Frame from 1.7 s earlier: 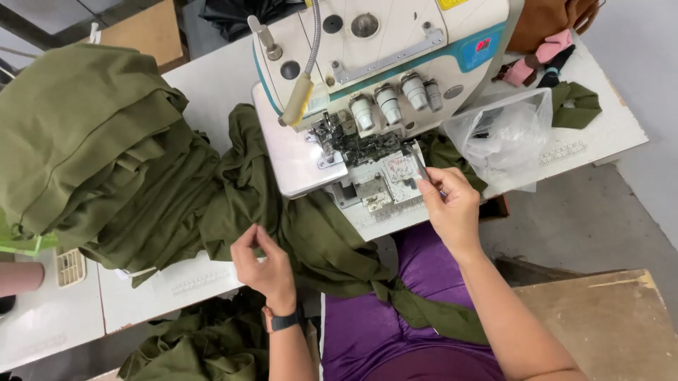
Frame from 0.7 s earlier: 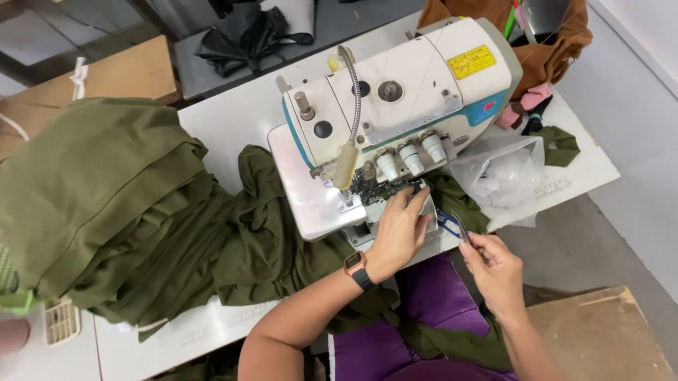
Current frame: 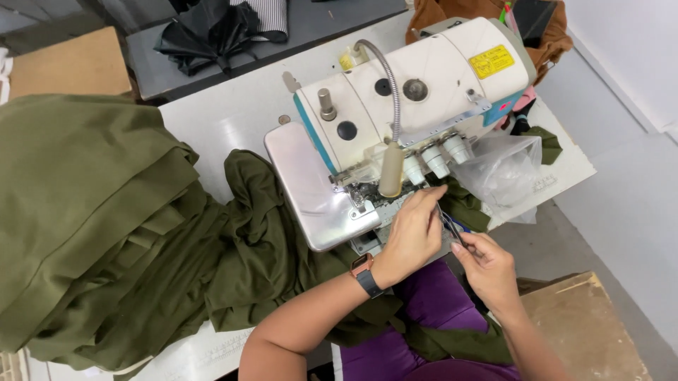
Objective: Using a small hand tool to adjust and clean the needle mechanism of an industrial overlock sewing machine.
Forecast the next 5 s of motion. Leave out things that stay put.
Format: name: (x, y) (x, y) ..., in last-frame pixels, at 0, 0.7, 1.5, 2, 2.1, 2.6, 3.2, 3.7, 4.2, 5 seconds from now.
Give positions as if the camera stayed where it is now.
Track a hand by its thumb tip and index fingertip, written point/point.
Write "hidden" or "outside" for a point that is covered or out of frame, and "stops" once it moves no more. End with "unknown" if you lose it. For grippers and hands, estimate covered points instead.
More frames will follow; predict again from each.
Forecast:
left hand: (433, 211)/(445, 186) (439, 211)/(455, 182) (440, 205)/(453, 193) (437, 202)/(446, 202) (435, 202)/(446, 203) (438, 202)/(448, 205) (438, 201)/(444, 202) stops
right hand: (454, 249)/(456, 235) (441, 208)/(431, 208) (437, 204)/(428, 204) (433, 203)/(424, 204) (433, 203)/(426, 204) (434, 204)/(426, 207) (436, 203)/(427, 207) (435, 203)/(429, 206) (436, 202)/(427, 203) (438, 203)/(428, 201)

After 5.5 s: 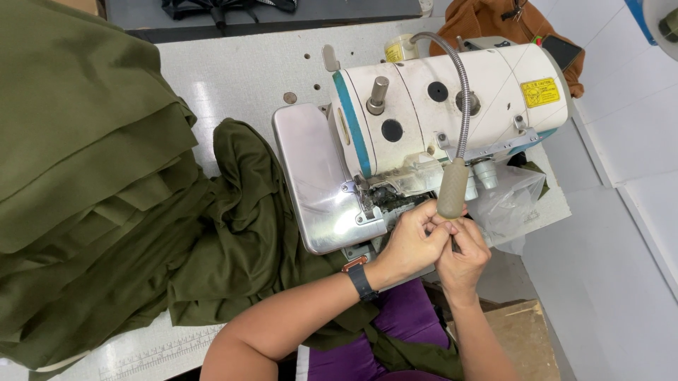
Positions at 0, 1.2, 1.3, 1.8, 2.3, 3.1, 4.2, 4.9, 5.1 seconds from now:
left hand: (453, 221)/(460, 221) (448, 223)/(457, 214) (445, 223)/(456, 214) (444, 223)/(454, 214) (443, 223)/(454, 214) (441, 224)/(452, 209) (444, 234)/(458, 220) (438, 230)/(448, 217) (442, 232)/(450, 219)
right hand: (448, 219)/(439, 213) (449, 217)/(439, 210) (448, 219)/(438, 211) (450, 219)/(441, 210) (448, 218)/(441, 209) (448, 222)/(439, 213) (444, 238)/(434, 228) (442, 225)/(428, 226) (443, 224)/(430, 233)

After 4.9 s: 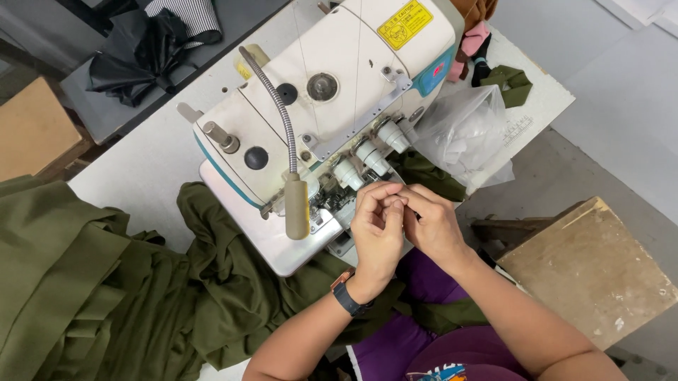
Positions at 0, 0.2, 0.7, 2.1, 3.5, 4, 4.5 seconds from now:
metal tweezers: hidden hidden hidden (392, 197) (409, 185) (400, 193) (398, 188)
left hand: (395, 202)/(398, 185) (398, 202)/(401, 186) (393, 203)/(398, 192) (377, 199)/(369, 183) (362, 189)/(367, 187) (370, 190)/(375, 188) (368, 188)/(373, 186)
right hand: (399, 194)/(387, 201) (399, 192)/(391, 206) (402, 195)/(390, 202) (407, 209)/(396, 200) (422, 197)/(412, 186) (409, 199)/(401, 191) (411, 194)/(400, 190)

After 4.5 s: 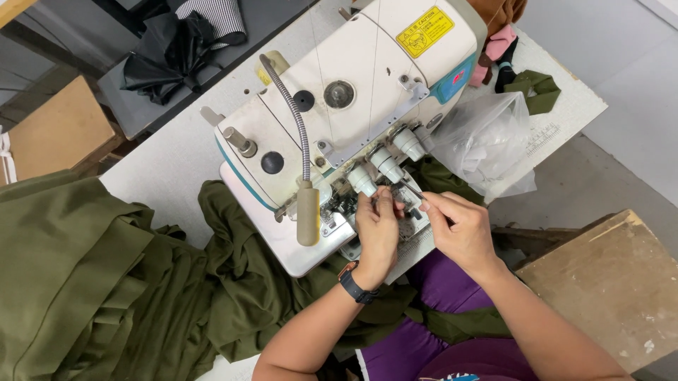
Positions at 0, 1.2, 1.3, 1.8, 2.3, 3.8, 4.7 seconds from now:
metal tweezers: (415, 194) (446, 202) (446, 207) (445, 234) (447, 225) (436, 245) (425, 237)
beige gooseneck lamp: (307, 214) (307, 214) (307, 214) (307, 214) (307, 214) (307, 214) (353, 212)
left hand: (385, 192)/(390, 191) (426, 204)/(432, 206) (424, 201)/(429, 203) (419, 199)/(425, 198) (426, 207)/(426, 199) (305, 316)/(308, 312) (363, 228)/(363, 211)
right hand: (428, 201)/(417, 196) (451, 213)/(449, 203) (456, 217)/(452, 209) (453, 246)/(450, 234) (453, 235)/(452, 226) (416, 225)/(417, 215) (414, 226)/(413, 218)

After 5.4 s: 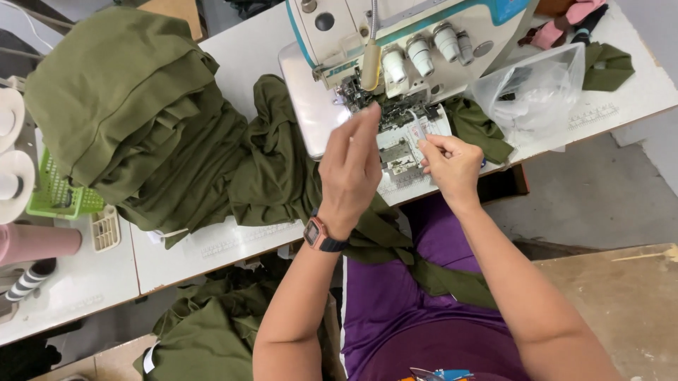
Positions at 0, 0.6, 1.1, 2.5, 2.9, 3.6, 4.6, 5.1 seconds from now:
metal tweezers: (425, 138) (429, 165) (417, 171) (393, 115) (407, 113) (414, 115) (411, 120) (406, 119)
left hand: (367, 131)/(378, 103) (378, 166)/(382, 159) (385, 154)/(377, 138) (378, 157)/(381, 158) stops
right hand: (423, 143)/(425, 135) (420, 153)/(422, 146) (413, 172)/(415, 164) (400, 120)/(396, 113) (413, 119)/(410, 113) (421, 125)/(419, 117) (419, 136)/(416, 123) (410, 133)/(412, 122)

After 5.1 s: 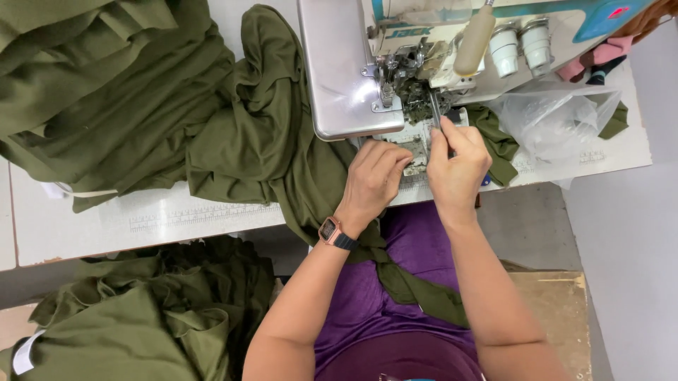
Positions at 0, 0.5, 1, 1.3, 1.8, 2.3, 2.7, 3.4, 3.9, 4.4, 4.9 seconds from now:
metal tweezers: (436, 113) (428, 121) (426, 111) (425, 124) (416, 154) (429, 148) (452, 128) (425, 137) (419, 152) (426, 140) (427, 140)
right hand: (436, 130)/(442, 118) (432, 137)/(434, 124) (429, 127)/(429, 113) (432, 142)/(430, 129) (428, 166)/(422, 157) (436, 144)/(432, 137) (462, 136)/(455, 130) (440, 146)/(434, 140) (434, 162)/(429, 154) (445, 154)/(439, 146) (449, 151)/(439, 148)

